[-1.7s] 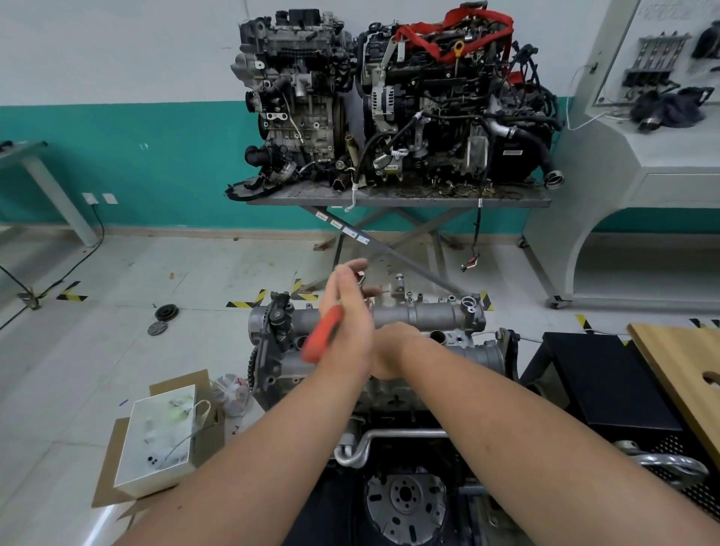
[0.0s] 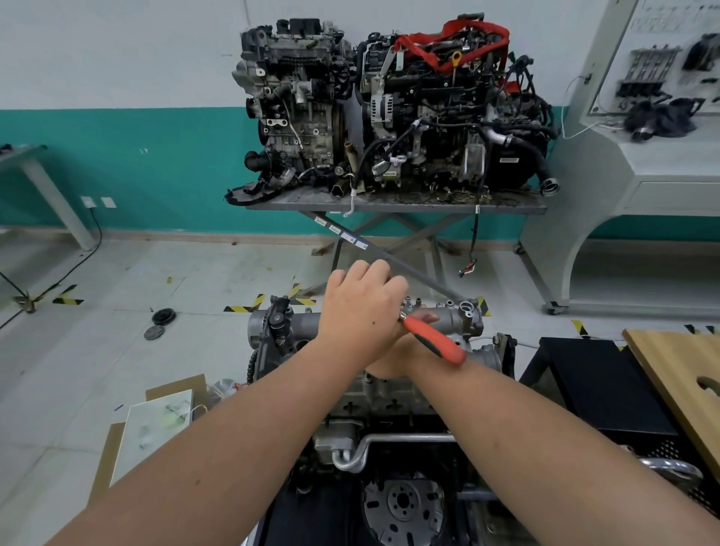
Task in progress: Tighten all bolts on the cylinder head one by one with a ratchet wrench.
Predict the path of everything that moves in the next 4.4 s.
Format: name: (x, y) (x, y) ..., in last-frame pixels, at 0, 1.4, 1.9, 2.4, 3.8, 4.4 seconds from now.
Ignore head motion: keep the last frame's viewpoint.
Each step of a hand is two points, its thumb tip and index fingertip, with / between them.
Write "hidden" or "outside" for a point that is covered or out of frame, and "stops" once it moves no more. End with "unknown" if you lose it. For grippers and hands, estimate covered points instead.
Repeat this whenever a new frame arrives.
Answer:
red-handled ratchet wrench with extension: (412, 324) (428, 306) (396, 326) (332, 271) (378, 333) (348, 272)
left hand: (427, 302)/(383, 302) (422, 297)/(399, 304) (421, 308)/(391, 298) (360, 262)/(366, 276) (390, 283)/(395, 268) (374, 280)/(380, 294)

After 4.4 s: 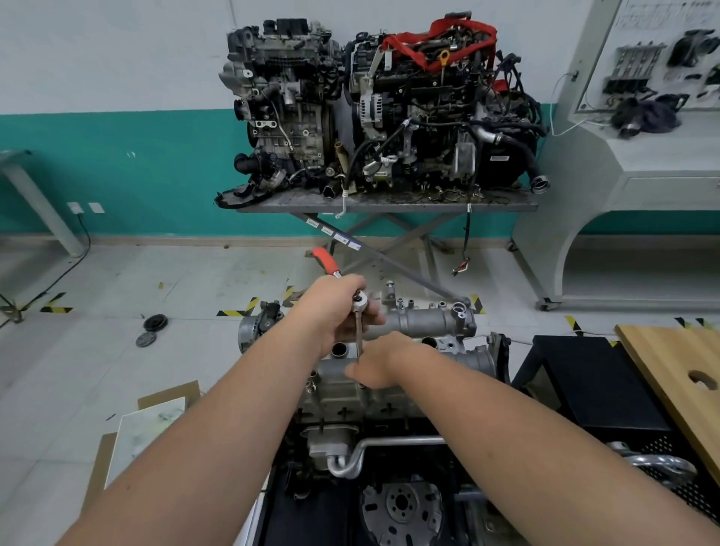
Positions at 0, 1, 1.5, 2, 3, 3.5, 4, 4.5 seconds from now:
red-handled ratchet wrench with extension: (338, 276) (409, 313) (361, 295) (321, 279) (402, 323) (363, 345) (308, 290) (367, 274)
left hand: (364, 284)/(370, 298) (390, 299)/(382, 305) unknown

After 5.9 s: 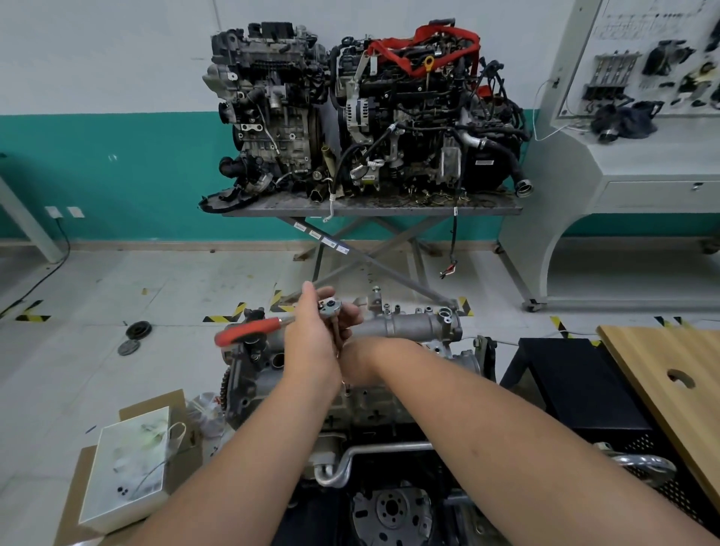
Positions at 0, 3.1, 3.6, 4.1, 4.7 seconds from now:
red-handled ratchet wrench with extension: (281, 322) (346, 274) (403, 320) (368, 351) (292, 347)
left hand: (311, 284)/(337, 292) (340, 301)/(345, 314) (412, 315)/(376, 318) (390, 315)/(361, 306) (315, 283)/(349, 294)

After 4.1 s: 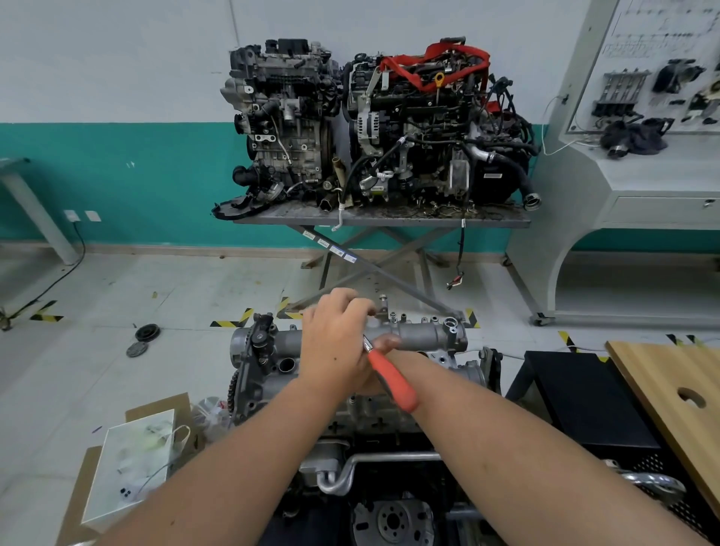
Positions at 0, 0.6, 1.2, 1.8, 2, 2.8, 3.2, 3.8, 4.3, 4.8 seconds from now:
red-handled ratchet wrench with extension: (375, 357) (300, 351) (300, 348) (318, 358) (375, 368) (337, 289) (356, 288) (322, 294) (332, 289) (321, 297)
left hand: (396, 321)/(368, 312) (324, 289)/(357, 301) (333, 296)/(362, 309) (345, 303)/(371, 311) (376, 317)/(370, 323) (351, 287)/(359, 297) (365, 304)/(367, 307) (334, 291)/(346, 302) (361, 294)/(355, 302) (344, 309)/(339, 290)

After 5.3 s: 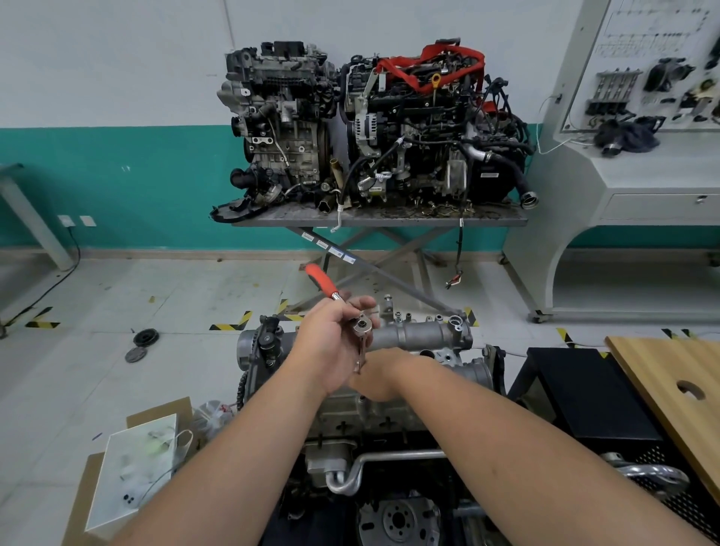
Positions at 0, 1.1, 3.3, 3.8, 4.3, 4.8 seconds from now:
red-handled ratchet wrench with extension: (338, 298) (338, 294) (381, 297) (368, 350) (336, 294) (353, 297)
left hand: (355, 317)/(358, 297) (360, 294)/(369, 307) (372, 307)/(368, 320) (389, 316)/(378, 310) (357, 307)/(364, 315) (374, 303)/(378, 325)

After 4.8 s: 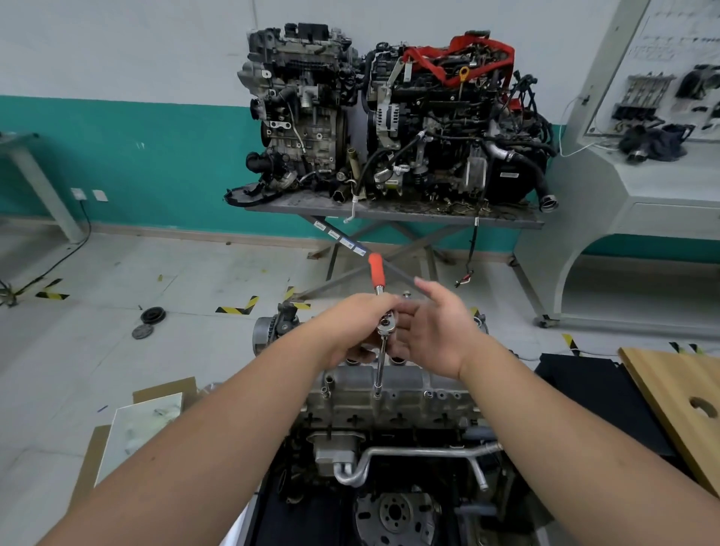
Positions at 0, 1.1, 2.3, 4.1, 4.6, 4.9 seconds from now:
red-handled ratchet wrench with extension: (380, 293) (379, 357) (370, 348) (355, 346) (369, 291) (417, 307)
left hand: (401, 300)/(405, 323) (365, 377)/(365, 368) (376, 385)/(372, 355) (383, 374)/(376, 359) (384, 382)/(369, 379) (381, 382)/(366, 383)
right hand: (399, 290)/(381, 312) (352, 324)/(347, 316) (350, 318)/(347, 313) (349, 309)/(361, 315) (348, 310)/(347, 316) (379, 287)/(368, 306)

